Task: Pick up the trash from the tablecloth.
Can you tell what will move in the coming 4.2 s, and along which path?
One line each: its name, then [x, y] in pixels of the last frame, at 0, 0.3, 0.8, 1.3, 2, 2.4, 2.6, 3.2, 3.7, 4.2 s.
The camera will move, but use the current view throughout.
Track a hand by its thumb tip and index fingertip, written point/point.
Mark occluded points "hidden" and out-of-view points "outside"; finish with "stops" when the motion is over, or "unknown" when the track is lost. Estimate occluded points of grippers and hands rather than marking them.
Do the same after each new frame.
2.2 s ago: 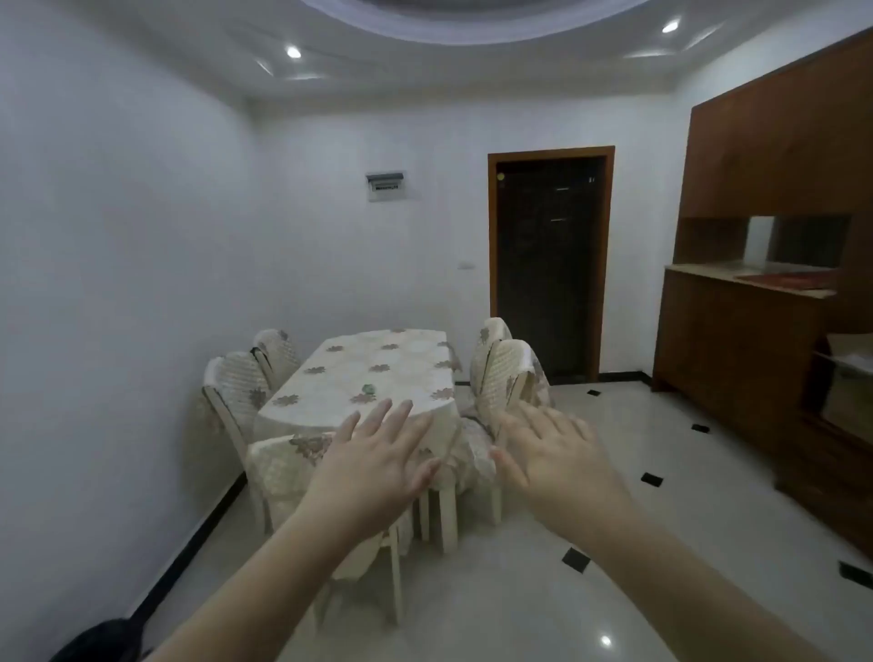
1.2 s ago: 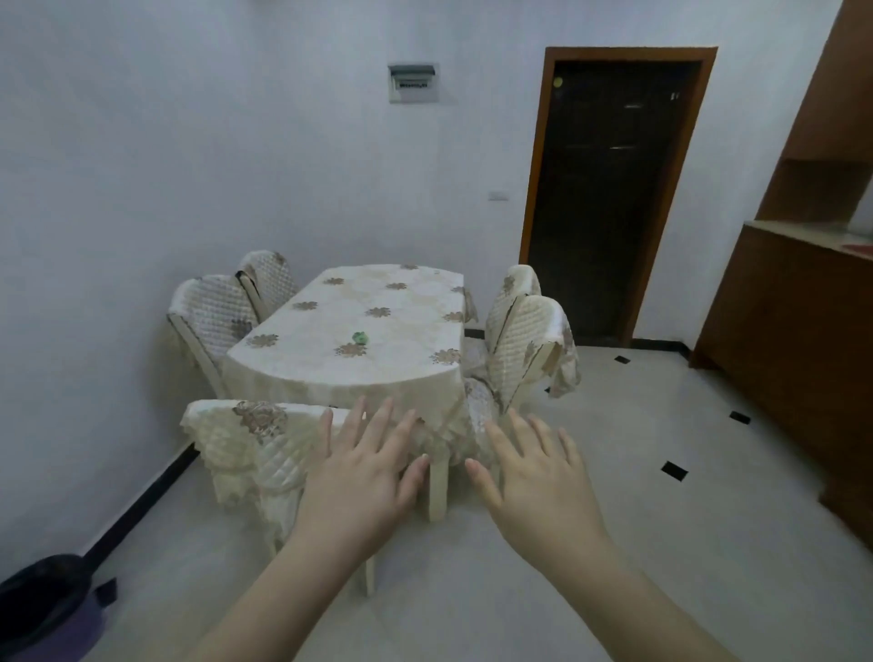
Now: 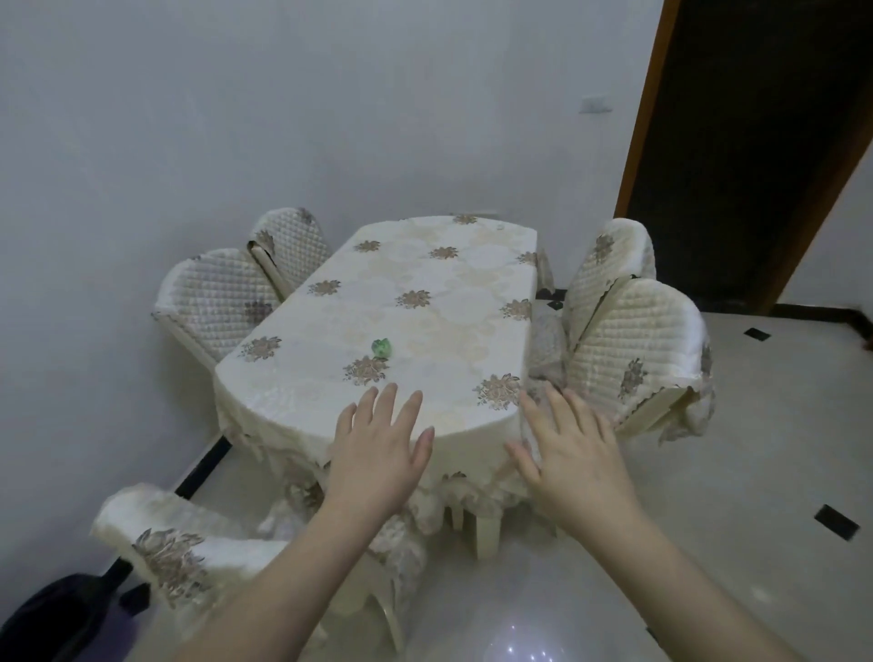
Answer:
left hand: [424, 433]/[408, 407] [407, 393]/[395, 371] [370, 343]/[361, 331] [394, 329]/[386, 318] [387, 354]/[386, 342] [384, 349]/[389, 347] [391, 330]/[392, 336] [405, 319]/[391, 337] [564, 293]/[545, 310] [778, 363]/[817, 351]
right hand: [510, 439]/[528, 402] [461, 397]/[474, 370] [407, 354]/[419, 342] [416, 325]/[421, 317] [426, 326]/[429, 324] [427, 322]/[430, 318] [425, 323]/[431, 319] [442, 328]/[454, 315] [606, 319]/[615, 302] outside

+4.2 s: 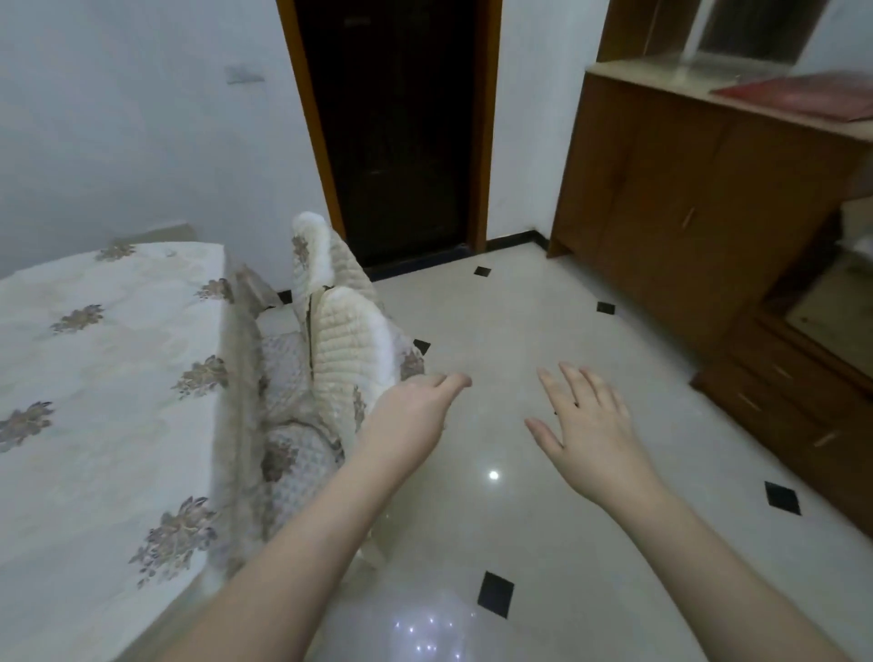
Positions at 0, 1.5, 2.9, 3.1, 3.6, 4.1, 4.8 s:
left hand: [429, 414]/[458, 385] [486, 199]/[479, 204] [347, 134]/[344, 144] [327, 128]/[325, 137] [264, 150]/[266, 155] [213, 152]/[215, 162] [181, 182]/[182, 186]
right hand: [530, 413]/[544, 365] [526, 196]/[526, 184] [369, 132]/[361, 126] [356, 124]/[347, 125] [295, 140]/[289, 145] [231, 149]/[223, 154] [190, 187]/[170, 192]

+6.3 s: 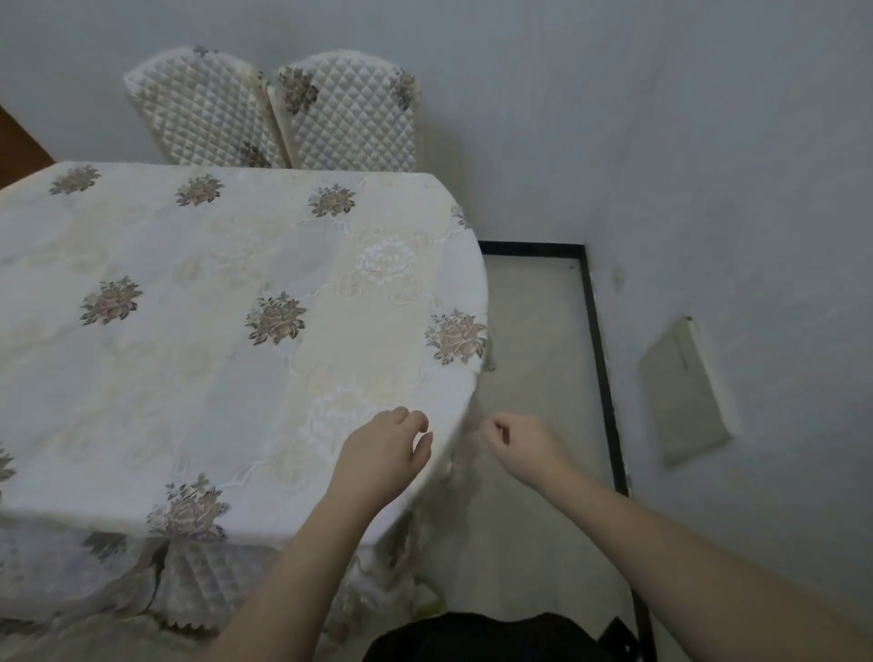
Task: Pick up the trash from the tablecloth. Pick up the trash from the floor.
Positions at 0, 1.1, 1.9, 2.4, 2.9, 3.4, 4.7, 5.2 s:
crumpled green wrapper: hidden [570, 389] [538, 374] [516, 394] [503, 411] [495, 402] [548, 393] [551, 352]
small white paper ball: hidden [659, 412] [586, 401] hidden hidden hidden hidden hidden
crumpled translucent white wrapper: [514, 442] [514, 442] [514, 442] [514, 442] [514, 442] hidden [588, 404] [626, 347]
left hand: [428, 431]/[423, 430] [570, 358]/[586, 364] [533, 356]/[542, 359] [517, 379]/[520, 381] [506, 397]/[509, 399] [500, 389]/[500, 392] [549, 374]/[554, 376] [568, 319]/[556, 326]
right hand: [489, 423]/[503, 446] [655, 382]/[653, 383] [580, 382]/[582, 381] [542, 416]/[540, 418] [520, 424]/[517, 411] [507, 449]/[506, 431] [581, 387]/[573, 387] [618, 335]/[615, 326]

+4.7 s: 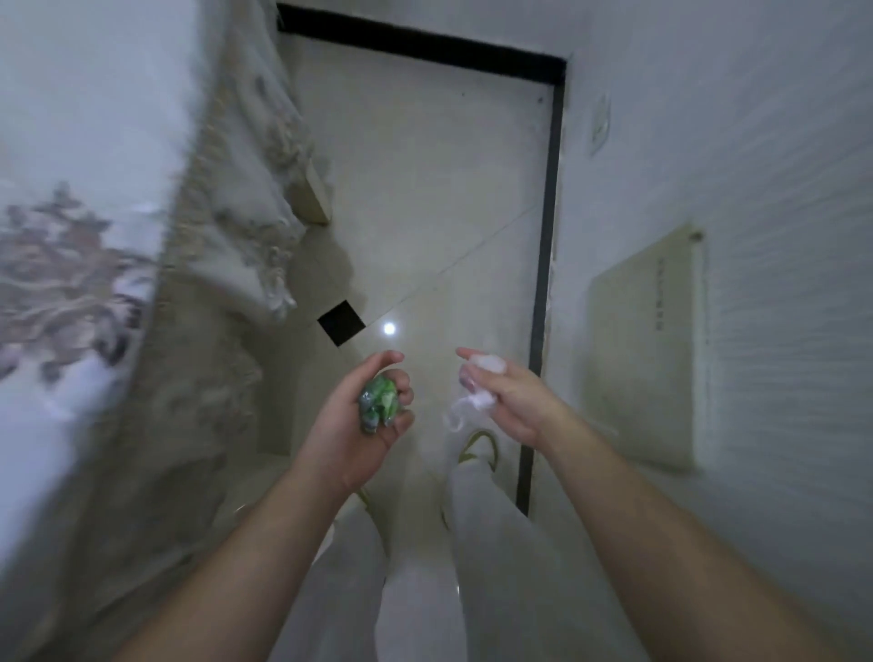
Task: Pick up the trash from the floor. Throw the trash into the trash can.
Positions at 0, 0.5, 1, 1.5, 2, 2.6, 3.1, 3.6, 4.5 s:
crumpled translucent white wrapper: [475, 396] [520, 449] hidden hidden hidden hidden hidden hidden hidden
right hand: [467, 367]/[459, 354] [503, 402]/[495, 378] unknown

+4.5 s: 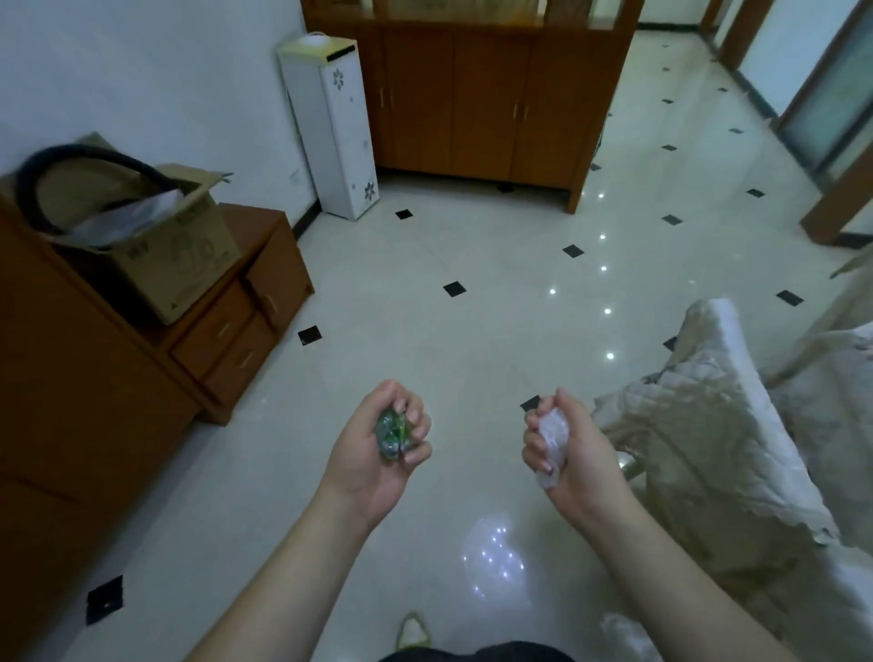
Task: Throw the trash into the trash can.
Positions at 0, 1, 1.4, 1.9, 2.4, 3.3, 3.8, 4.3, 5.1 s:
crumpled green wrapper: [393, 434] [545, 197] [543, 153] [621, 124] [694, 93] [789, 76] outside outside outside
crumpled translucent white wrapper: [551, 442] [629, 194] [610, 147] [668, 131] [738, 107] [819, 90] outside outside outside
left hand: [403, 389]/[396, 414] [566, 157]/[561, 165] [558, 121]/[554, 123] [636, 95]/[633, 94] [716, 64]/[712, 66] [813, 51]/[809, 50] outside outside outside
right hand: [553, 392]/[545, 411] [636, 172]/[631, 174] [616, 131]/[611, 131] [681, 118]/[674, 117] [749, 96]/[743, 94] [837, 82]/[827, 79] outside outside outside

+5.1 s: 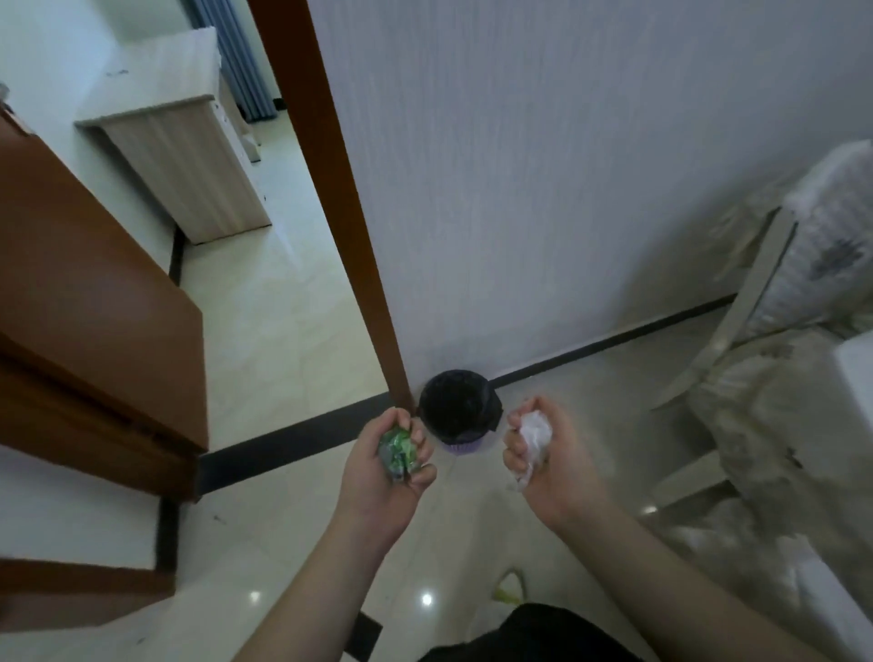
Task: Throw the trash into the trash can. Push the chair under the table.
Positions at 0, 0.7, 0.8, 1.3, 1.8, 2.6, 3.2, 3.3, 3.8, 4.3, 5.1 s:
crumpled green wrapper: [397, 453] [394, 313] [397, 298] [435, 316] [445, 358] [442, 410] [451, 405] [451, 405] [451, 405] hidden hidden
crumpled translucent white wrapper: [533, 441] [474, 301] [463, 292] [489, 314] [480, 357] [465, 405] [467, 402] [467, 402] [467, 402] hidden hidden
left hand: [403, 413]/[407, 429] [409, 273]/[406, 281] [412, 260]/[408, 266] [455, 286]/[449, 288] [455, 338]/[457, 332] [445, 402]/[444, 390] [437, 398]/[441, 389] [435, 395]/[441, 386] [418, 373]/[433, 354] [412, 329]/[431, 311] [491, 367]/[531, 354]
right hand: [524, 402]/[519, 415] [481, 276]/[473, 276] [471, 268]/[463, 270] [496, 293]/[488, 295] [484, 342]/[478, 342] [458, 397]/[470, 399] [463, 403]/[474, 398] [463, 402]/[473, 397] [446, 377]/[464, 366] [446, 339]/[475, 324] [526, 419]/[583, 414]

